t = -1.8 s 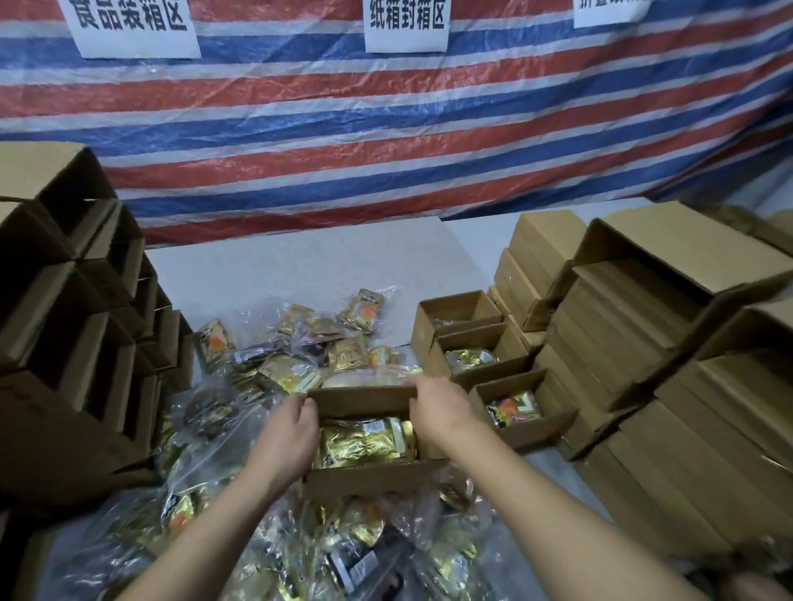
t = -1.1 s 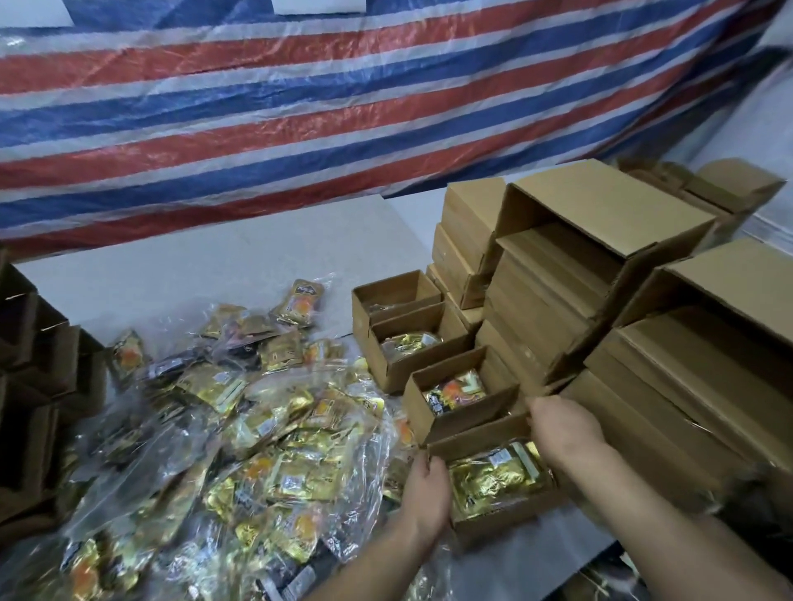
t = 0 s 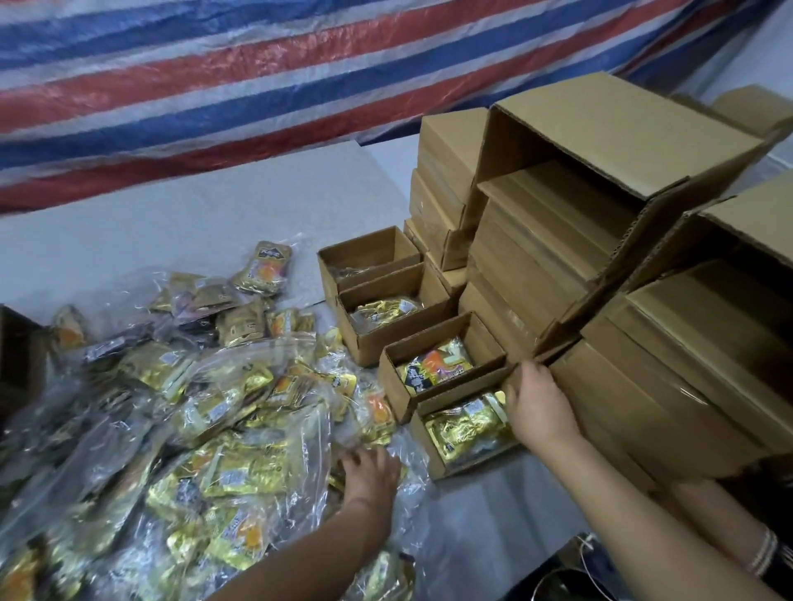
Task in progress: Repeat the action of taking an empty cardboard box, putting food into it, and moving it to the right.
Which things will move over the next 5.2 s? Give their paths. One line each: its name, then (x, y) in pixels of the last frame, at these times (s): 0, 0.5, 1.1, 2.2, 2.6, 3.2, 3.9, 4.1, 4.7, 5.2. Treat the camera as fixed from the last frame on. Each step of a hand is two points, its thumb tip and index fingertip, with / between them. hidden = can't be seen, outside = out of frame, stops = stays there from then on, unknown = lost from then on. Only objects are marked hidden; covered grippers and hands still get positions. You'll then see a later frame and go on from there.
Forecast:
small open cardboard box: (471, 425) (463, 415) (445, 409) hidden hidden (422, 411) stops
small open cardboard box: hidden hidden hidden outside outside outside (176, 503) (172, 508) (165, 519) (179, 506)
clear bag of gold snack packets: hidden hidden hidden hidden hidden hidden (188, 392) (188, 392) (263, 376) (116, 310)
left hand: (381, 520)/(394, 449) (375, 507)/(374, 444) (382, 484)/(375, 448) outside outside outside (80, 411)/(101, 447) (171, 353)/(174, 365) (233, 414)/(239, 352) (122, 319)/(116, 301)
right hand: (512, 385)/(516, 375) (438, 429)/(462, 393) (430, 412)/(439, 393) outside outside outside (208, 420)/(213, 417) (184, 430)/(195, 425) (191, 438)/(198, 444) (159, 374)/(203, 347)

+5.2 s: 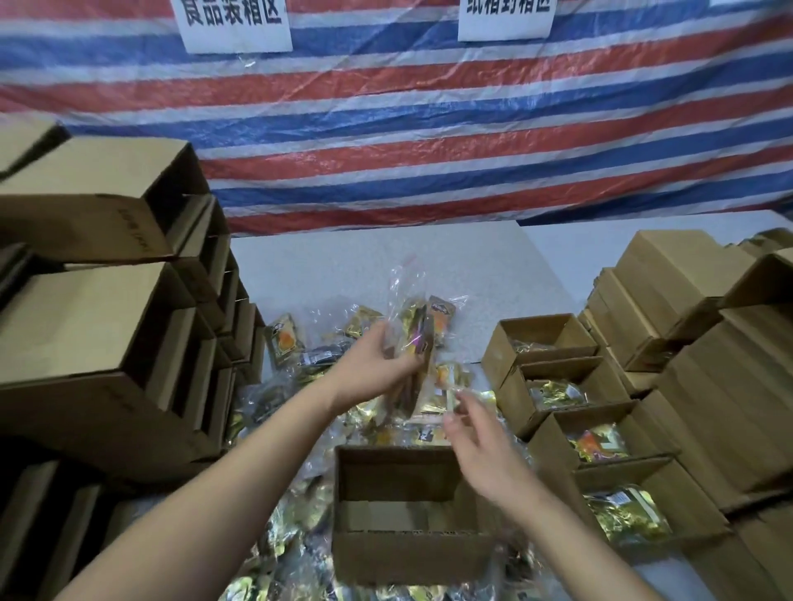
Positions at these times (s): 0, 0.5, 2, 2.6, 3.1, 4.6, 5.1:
small open cardboard box: (413, 513) (413, 513) (395, 530) (415, 528) (440, 528) (408, 550) (396, 568)
clear bag of gold snack packets: (413, 347) (440, 374) (373, 524) (405, 531) (405, 531) (405, 531) hidden
clear bag of gold snack packets: hidden hidden (421, 439) (421, 439) (470, 445) (456, 355) (367, 498)
left hand: (421, 356)/(412, 340) (408, 335)/(417, 338) (335, 465)/(355, 456) (453, 383)/(451, 370) (463, 439)/(464, 423) (434, 280)/(442, 284) (349, 466)/(367, 463)
right hand: (439, 406)/(446, 389) (430, 331)/(403, 332) (365, 527)/(387, 541) (427, 478)/(437, 477) (454, 456)/(473, 485) (434, 325)/(415, 314) (382, 529)/(339, 470)

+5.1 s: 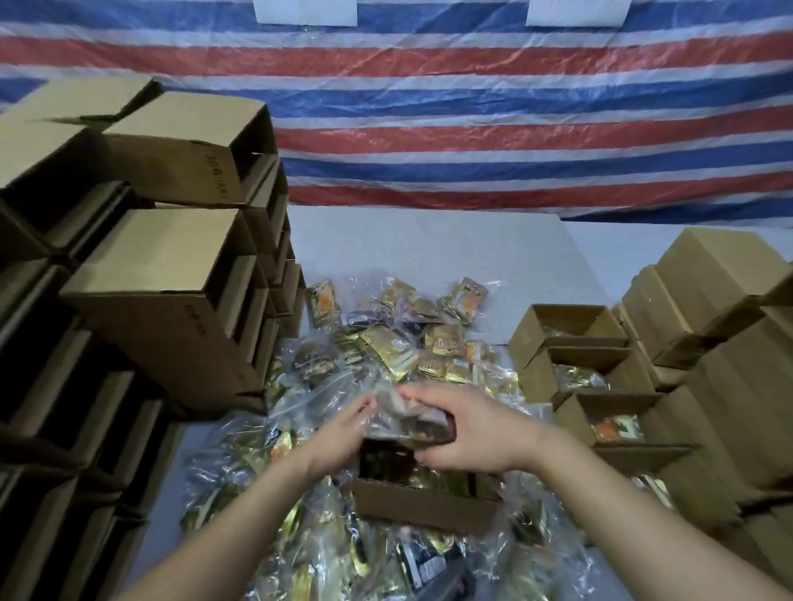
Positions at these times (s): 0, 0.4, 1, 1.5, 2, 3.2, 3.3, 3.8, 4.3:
small open cardboard box: (425, 486) (427, 475) (428, 479) (433, 484) (433, 487) (473, 513) (513, 543) outside outside
clear bag of gold snack packets: (409, 419) (401, 471) (399, 480) (412, 482) (407, 485) (501, 535) stops
left hand: (384, 406)/(400, 407) (386, 400)/(396, 424) (387, 407)/(393, 430) (393, 410)/(395, 418) (393, 417)/(400, 435) (413, 422)/(421, 434) (442, 437)/(448, 469) (582, 571)/(578, 547) outside/(569, 547)
right hand: (415, 453)/(383, 397) (418, 480)/(396, 461) (415, 482)/(382, 453) (460, 487)/(453, 478) (415, 500)/(437, 500) (517, 455)/(510, 460) (558, 479)/(544, 478) (763, 583)/(766, 599) (790, 596)/(741, 566)

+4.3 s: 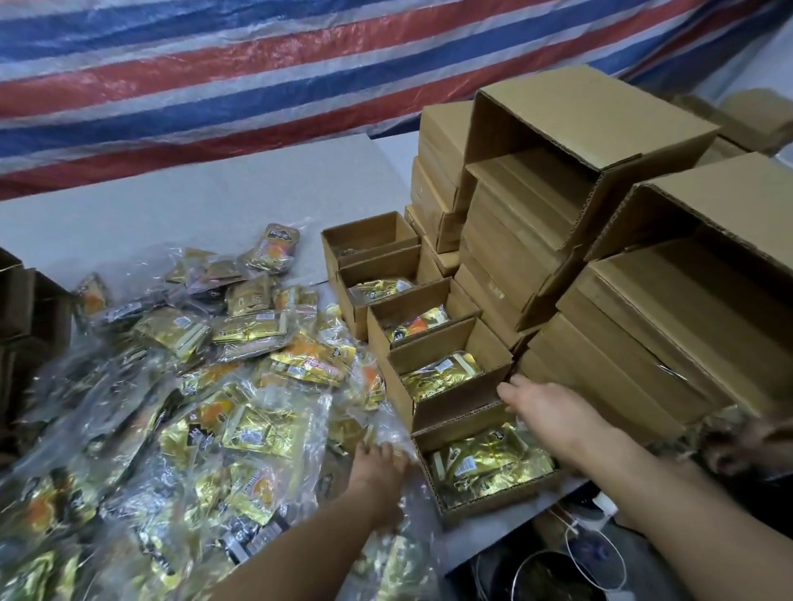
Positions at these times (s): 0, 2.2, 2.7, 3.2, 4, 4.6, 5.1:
small open cardboard box: (489, 461) (426, 417) stops
small open cardboard box: hidden hidden outside outside hidden outside (182, 444)
right hand: (537, 410)/(505, 402) (323, 418)/(366, 390) unknown

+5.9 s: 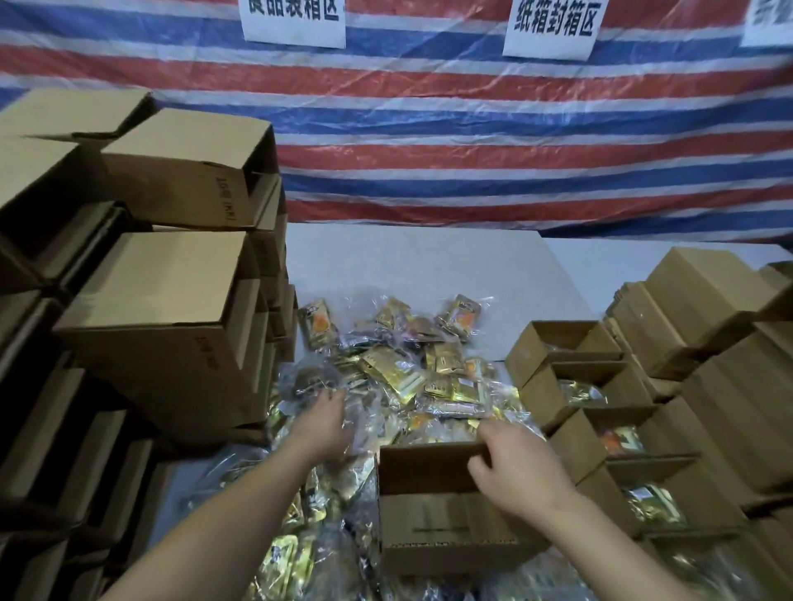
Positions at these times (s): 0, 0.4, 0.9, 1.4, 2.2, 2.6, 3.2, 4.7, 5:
small open cardboard box: (456, 508) (444, 458) (446, 457) (474, 480) (445, 503) (451, 479) (498, 501) stops
clear bag of gold snack packets: (310, 384) (314, 378) (319, 351) (479, 311) (412, 459) (401, 464) (436, 461) (465, 442) (471, 442)
left hand: (356, 423)/(343, 386) (345, 386)/(313, 380) (327, 357)/(298, 342) (465, 344)/(474, 307) (375, 452)/(386, 452) (368, 425)/(380, 425) (330, 387)/(365, 395) (418, 405)/(417, 383) (414, 380)/(429, 362)
right hand: (472, 449)/(482, 455) (467, 417)/(469, 419) (465, 404)/(459, 396) (509, 281)/(447, 309) (445, 498)/(397, 437) (421, 482)/(383, 442) (416, 473)/(396, 446) (450, 436)/(424, 412) (459, 435)/(428, 407)

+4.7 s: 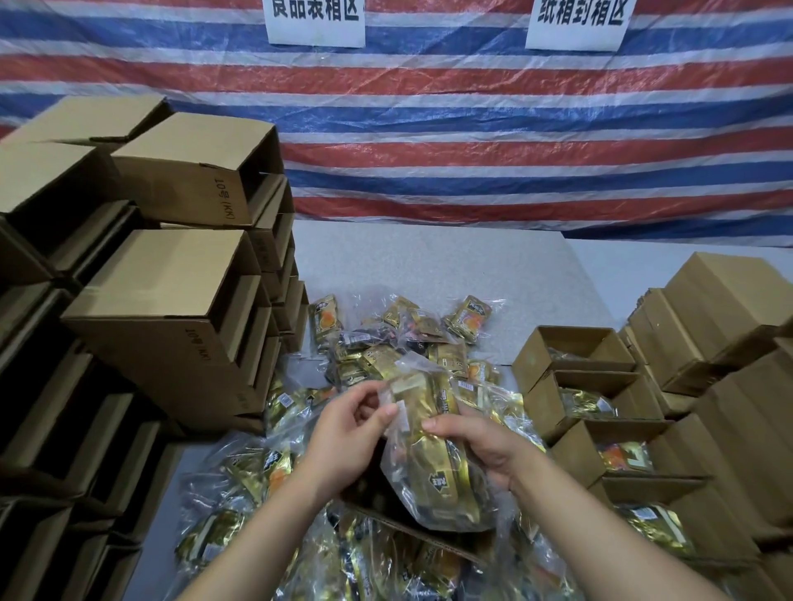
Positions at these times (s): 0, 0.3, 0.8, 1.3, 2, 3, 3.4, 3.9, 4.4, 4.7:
small open cardboard box: (409, 518) (409, 518) (402, 512) (409, 482) (428, 492) (425, 507) (407, 499) (424, 486) stops
clear bag of gold snack packets: (434, 446) (438, 446) (392, 474) (380, 490) (401, 497) (410, 507) stops
clear bag of gold snack packets: hidden hidden hidden (332, 420) (332, 420) (332, 420) (332, 420) (349, 423) (325, 374) (394, 274)
left hand: (394, 406)/(395, 384) (390, 381)/(404, 364) (362, 441)/(375, 423) (362, 431)/(379, 422) (363, 437)/(381, 450) (280, 319)/(279, 303) (244, 234)/(232, 214) (378, 401)/(343, 387) (333, 350)/(329, 356) (399, 253)/(402, 269)
right hand: (416, 439)/(402, 413) (426, 438)/(405, 408) (386, 493)/(369, 450) (378, 507)/(373, 467) (396, 507)/(407, 513) (427, 459)/(426, 429) (411, 466)/(407, 426) (417, 412)/(419, 391) (414, 382)/(415, 371) (400, 254)/(410, 254)

